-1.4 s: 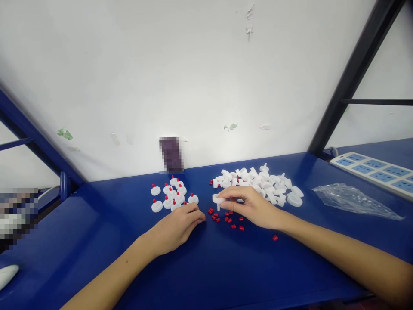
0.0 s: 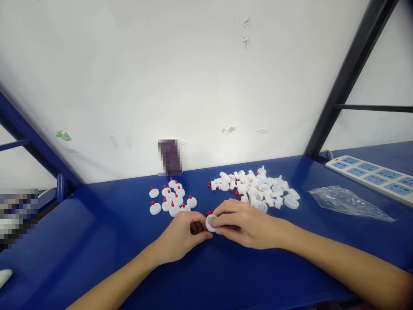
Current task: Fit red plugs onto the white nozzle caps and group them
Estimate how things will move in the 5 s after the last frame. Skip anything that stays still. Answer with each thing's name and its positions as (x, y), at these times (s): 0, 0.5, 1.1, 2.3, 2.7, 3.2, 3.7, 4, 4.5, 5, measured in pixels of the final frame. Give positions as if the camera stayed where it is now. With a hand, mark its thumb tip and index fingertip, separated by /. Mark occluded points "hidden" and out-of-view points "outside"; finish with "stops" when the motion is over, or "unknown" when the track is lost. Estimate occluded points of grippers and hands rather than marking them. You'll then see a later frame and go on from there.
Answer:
white nozzle cap: (210, 223) (207, 228) (206, 227) (204, 229) (185, 213) (175, 202) (175, 201) (174, 203) (171, 195) (184, 189)
small red plug: hidden hidden hidden (199, 174) (199, 174) (198, 181) (197, 186) hidden hidden hidden
left hand: (214, 236)/(212, 236) (209, 246)/(205, 236) (206, 234)/(200, 237) (210, 243)/(198, 234) (189, 218)/(183, 216) (177, 207)/(181, 194) (178, 206)/(181, 192) (178, 208)/(182, 195) (174, 198)/(178, 189) (177, 199)/(184, 186)
right hand: (219, 231)/(210, 230) (215, 236)/(208, 236) (216, 234)/(212, 241) (212, 238)/(206, 234) (221, 197)/(224, 203) (198, 181)/(197, 175) (204, 187)/(196, 188) (201, 196)/(191, 198) (201, 195)/(203, 200) (178, 198)/(170, 188)

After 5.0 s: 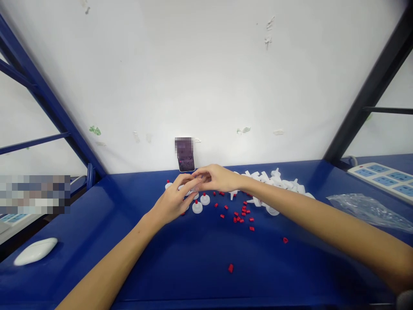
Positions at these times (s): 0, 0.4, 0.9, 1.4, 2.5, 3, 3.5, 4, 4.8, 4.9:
white nozzle cap: (198, 183) (206, 180) (203, 186) stops
white nozzle cap: hidden hidden (233, 190) (235, 184) (237, 207) (241, 209) (242, 223) (244, 230) (245, 239) (245, 239)
small red plug: (195, 219) (195, 219) hidden hidden (198, 227) (219, 232) (235, 217) (238, 221) (238, 231) (239, 231)
left hand: (194, 192)/(202, 180) (188, 193)/(182, 200) (183, 215)/(187, 213) (180, 205)/(179, 212) (189, 237)/(189, 234) (207, 242)/(214, 239) (231, 224)/(227, 224) (232, 226)/(231, 228) (232, 238)/(230, 249) (232, 236)/(230, 246)
right hand: (196, 190)/(188, 181) (208, 182)/(203, 180) (216, 181)/(212, 175) (232, 188)/(233, 188) (239, 215)/(238, 204) (239, 217)/(232, 209) (236, 231)/(237, 224) (239, 234)/(248, 232) (239, 241)/(246, 238) (238, 240)/(246, 239)

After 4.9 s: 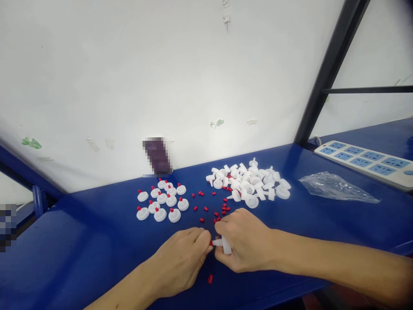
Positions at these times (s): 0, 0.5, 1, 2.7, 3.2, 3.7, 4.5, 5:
white nozzle cap: (224, 245) (223, 243) (189, 228) (153, 216) stops
white nozzle cap: hidden hidden hidden (218, 194) (226, 179) (219, 194) (215, 216) (210, 210)
small red plug: (211, 244) (211, 243) hidden (150, 211) stops
left hand: (207, 247)/(205, 260) (201, 243)/(204, 258) (182, 225)/(173, 241) (194, 233)/(200, 230) unknown
right hand: (217, 247)/(225, 243) (218, 250)/(234, 250) (225, 213)/(225, 207) (219, 198)/(219, 194) (227, 185)/(223, 178) (222, 200)/(213, 189) (215, 224)/(207, 212) (212, 219)/(203, 204)

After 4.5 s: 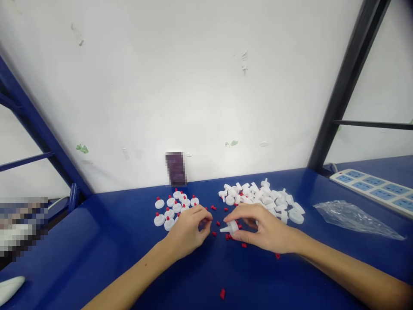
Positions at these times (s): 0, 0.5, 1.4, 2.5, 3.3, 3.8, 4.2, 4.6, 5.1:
white nozzle cap: (231, 227) (227, 221) (228, 231) (231, 244) (225, 237) (197, 224) (193, 221) (196, 223) hidden
small red plug: hidden (215, 221) (217, 232) (220, 241) (218, 236) hidden hidden hidden hidden
left hand: (207, 221)/(214, 220) (217, 226)/(214, 223) (215, 235)/(217, 240) (213, 243)/(216, 256) (210, 238)/(210, 249) (193, 224)/(187, 234) (191, 220)/(186, 227) (192, 217)/(190, 222) (198, 215)/(201, 211)
right hand: (231, 235)/(223, 223) (228, 230)/(220, 215) (228, 247)/(221, 220) (228, 253)/(237, 243) (223, 248)/(230, 241) (241, 208)/(238, 204) (235, 198)/(230, 193) (233, 196)/(233, 198) (234, 196)/(233, 200)

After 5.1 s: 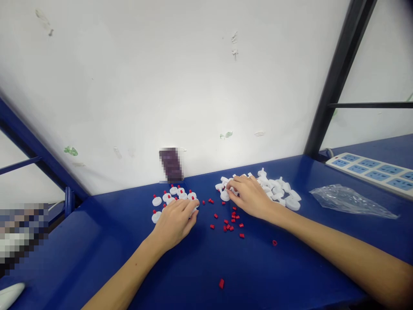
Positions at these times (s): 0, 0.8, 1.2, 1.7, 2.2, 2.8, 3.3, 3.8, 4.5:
white nozzle cap: hidden (234, 199) (243, 206) (238, 216) (231, 219) (232, 231) (232, 229) (231, 235) (232, 236)
small red plug: hidden hidden hidden hidden (210, 220) (218, 230) (217, 227) (219, 235) (219, 234)
left hand: (194, 210)/(197, 206) (189, 234)/(191, 234) (200, 216)/(209, 203) (200, 217)/(210, 217) (208, 222)/(213, 218) (218, 233)/(224, 227) (216, 231)/(224, 225) (216, 235)/(216, 244) (216, 237)/(212, 253)
right hand: (230, 189)/(229, 192) (233, 192)/(235, 196) (231, 204)/(240, 212) (228, 216)/(238, 223) (225, 229)/(224, 220) (225, 239)/(234, 231) (226, 236)/(235, 231) (225, 243)/(233, 234) (225, 242)/(236, 234)

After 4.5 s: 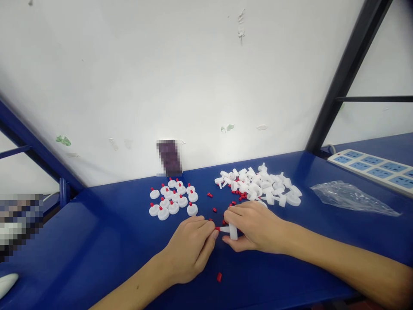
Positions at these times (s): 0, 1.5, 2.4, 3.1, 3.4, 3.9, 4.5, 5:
white nozzle cap: (231, 231) (228, 235) (202, 218) (194, 209) (187, 200) (181, 210) hidden hidden
white nozzle cap: hidden hidden hidden (235, 191) (234, 187) (233, 192) (224, 223) (227, 214)
small red plug: (217, 229) (216, 233) hidden (192, 205) hidden hidden hidden hidden
small red plug: hidden (207, 226) (207, 226) (207, 226) (204, 226) (199, 226) (192, 225) (202, 219)
left hand: (215, 232)/(210, 248) (215, 238)/(213, 251) (196, 213)/(189, 223) (192, 207)/(187, 210) (183, 206)/(182, 207) (179, 218)/(183, 219) (201, 227)/(205, 222) (213, 217)/(209, 213)
right hand: (224, 237)/(235, 230) (223, 242)/(232, 237) (236, 189)/(235, 180) (236, 186)/(239, 188) (235, 182)/(237, 187) (235, 187)/(231, 189) (230, 219)/(226, 220) (236, 220)/(223, 217)

